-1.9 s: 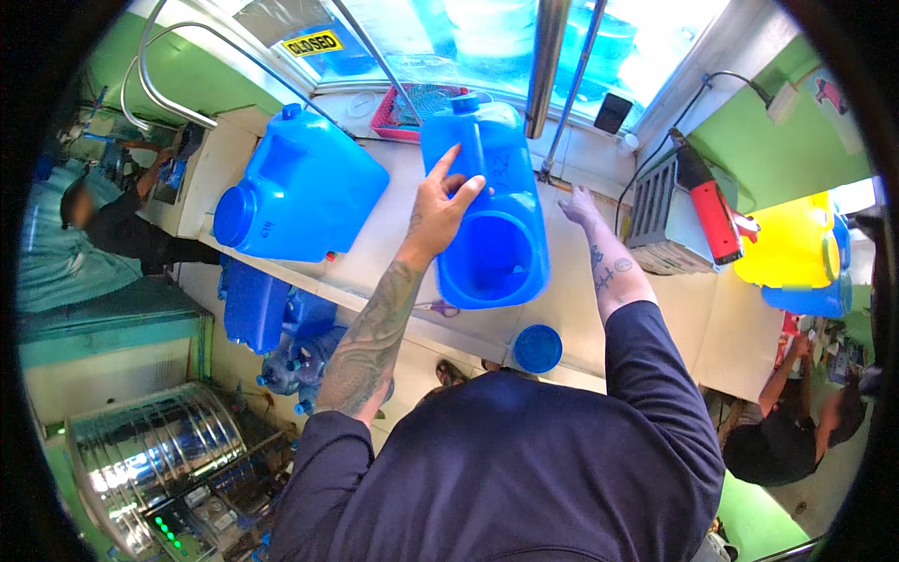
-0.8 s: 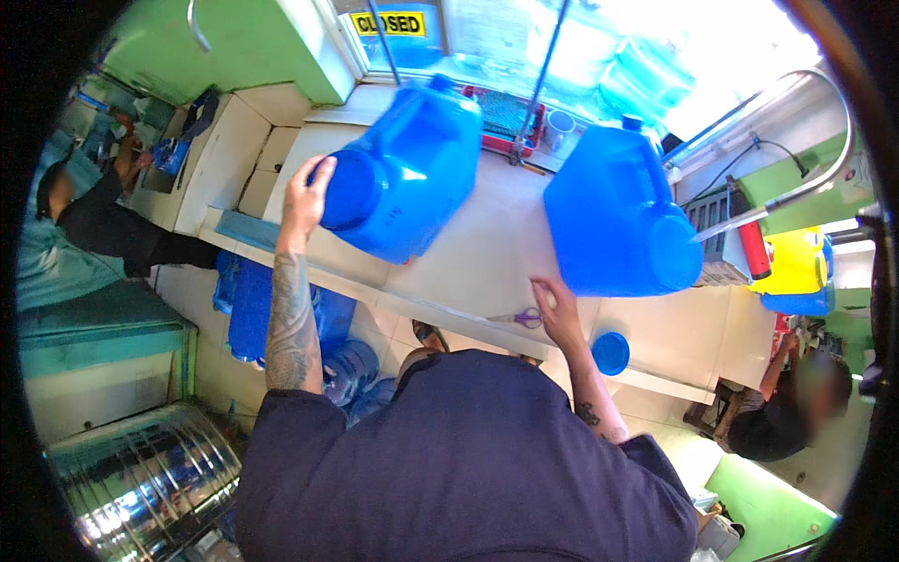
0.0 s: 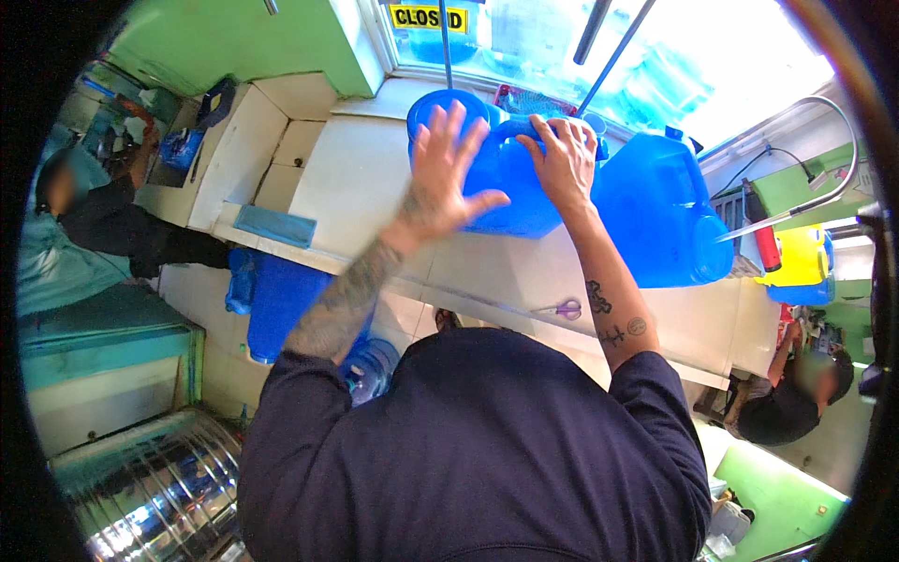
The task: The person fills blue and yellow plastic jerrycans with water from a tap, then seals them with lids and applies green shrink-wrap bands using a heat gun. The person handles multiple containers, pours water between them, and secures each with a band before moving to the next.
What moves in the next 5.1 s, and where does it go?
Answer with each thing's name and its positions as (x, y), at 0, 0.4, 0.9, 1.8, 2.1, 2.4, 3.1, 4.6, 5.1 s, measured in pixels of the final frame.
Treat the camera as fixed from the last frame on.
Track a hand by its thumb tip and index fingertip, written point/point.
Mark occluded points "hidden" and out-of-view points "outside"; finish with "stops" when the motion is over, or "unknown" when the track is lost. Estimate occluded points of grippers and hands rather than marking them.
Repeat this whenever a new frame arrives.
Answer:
blue jerrycan with red spigot: (494, 171) (498, 178) (511, 175) (505, 186) (505, 179) (504, 203) (488, 208) (516, 170) (515, 168)
round blue screw lid: (444, 119) (425, 80) (527, 255) (526, 299) stops
translucent inner cap liner: hidden (453, 125) (440, 116) (524, 299) (532, 302) stops
left hand: (502, 202)/(480, 124) (448, 90)/(432, 72) (466, 137)/(452, 139) (534, 172)/(529, 148) (380, 135)/(377, 127) (413, 183)/(422, 179) (402, 158)/(407, 164) (514, 105)/(515, 93) (584, 215)/(582, 179)
right hand: (520, 137)/(535, 118) (515, 132)/(535, 105) (542, 250)/(543, 254) (540, 293)/(557, 280) (560, 279)/(588, 257) (555, 267)/(604, 235) (564, 230)/(598, 236) (574, 350)/(573, 347) (624, 342)/(626, 339)

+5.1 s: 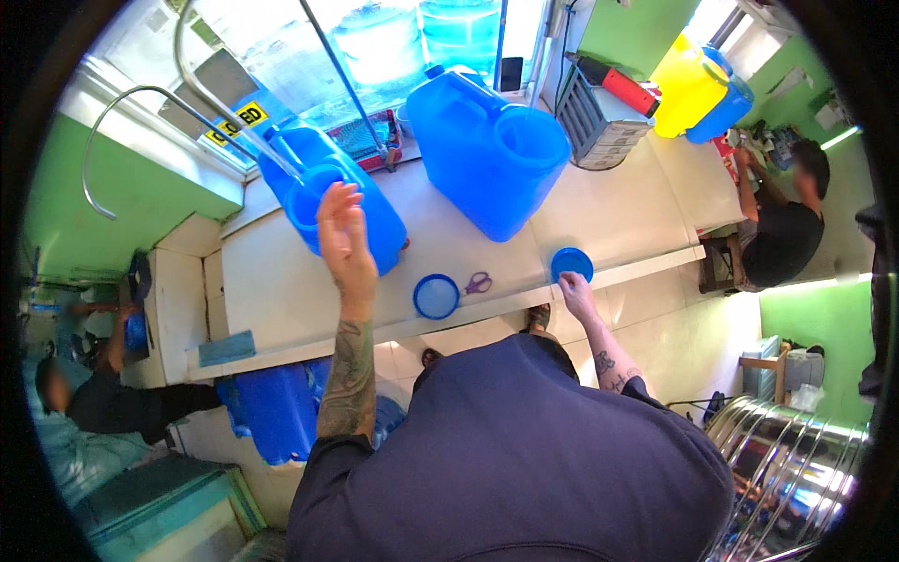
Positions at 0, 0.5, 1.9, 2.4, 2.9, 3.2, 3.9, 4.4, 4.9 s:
round blue screw lid: (435, 296) (435, 296) (404, 312) stops
translucent inner cap liner: (435, 296) (435, 296) (404, 311) stops
green shrink-wrap band: hidden hidden hidden hidden hidden (629, 155) (614, 215) (567, 229) (413, 260)
small gray plastic drawer: (612, 142) (612, 142) (612, 142) (617, 147) (634, 147) stops
left hand: (355, 210)/(339, 185) (477, 292)/(457, 280) (425, 328)/(406, 314) (564, 277)/(543, 255) (591, 275)/(575, 253) (604, 246)/(592, 234) (585, 227)/(580, 223) (542, 244)/(536, 245) (411, 272)/(407, 275)
right hand: (559, 279)/(562, 274) (538, 237)/(541, 225) (550, 257)/(551, 235) (621, 160)/(620, 148) (618, 145)/(617, 141) (622, 153)/(616, 150) (594, 216)/(593, 212) (558, 235)/(559, 237) (543, 248)/(540, 251)

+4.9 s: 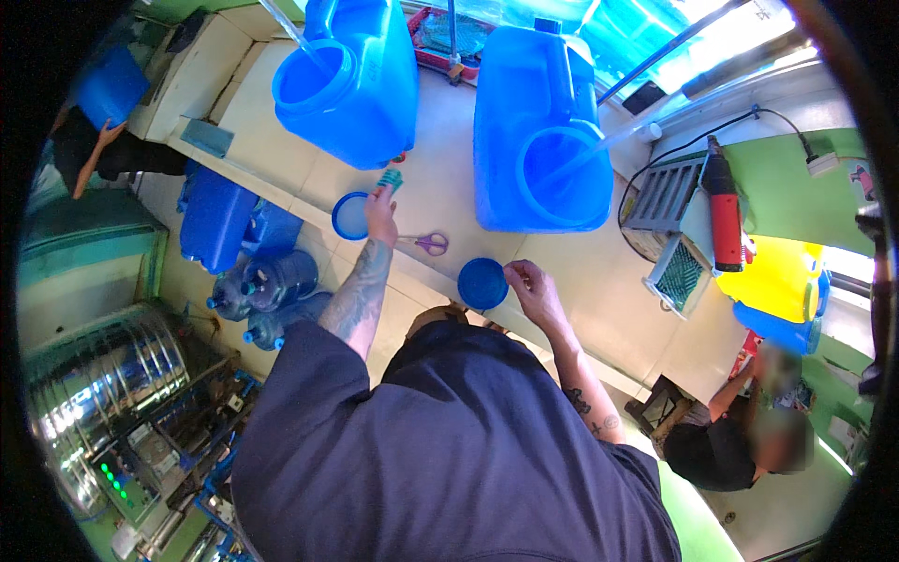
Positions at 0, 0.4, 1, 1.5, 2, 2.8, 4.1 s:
green shrink-wrap band: (391, 180) (401, 164) stops
green shrink-wrap band: hidden hidden hidden (678, 267) (662, 303) (626, 294) hidden
left hand: (390, 185)/(385, 185) (398, 164)/(397, 167) (418, 222)/(418, 220) (592, 288)/(592, 277) (665, 317)/(670, 292) (627, 287)/(625, 277) (531, 209)/(494, 225)
right hand: (508, 271)/(507, 270) (531, 289)/(530, 286) (675, 265)/(683, 264) (684, 263)/(690, 258) (668, 286)/(670, 285) (636, 301)/(632, 295) (736, 239)/(738, 218)

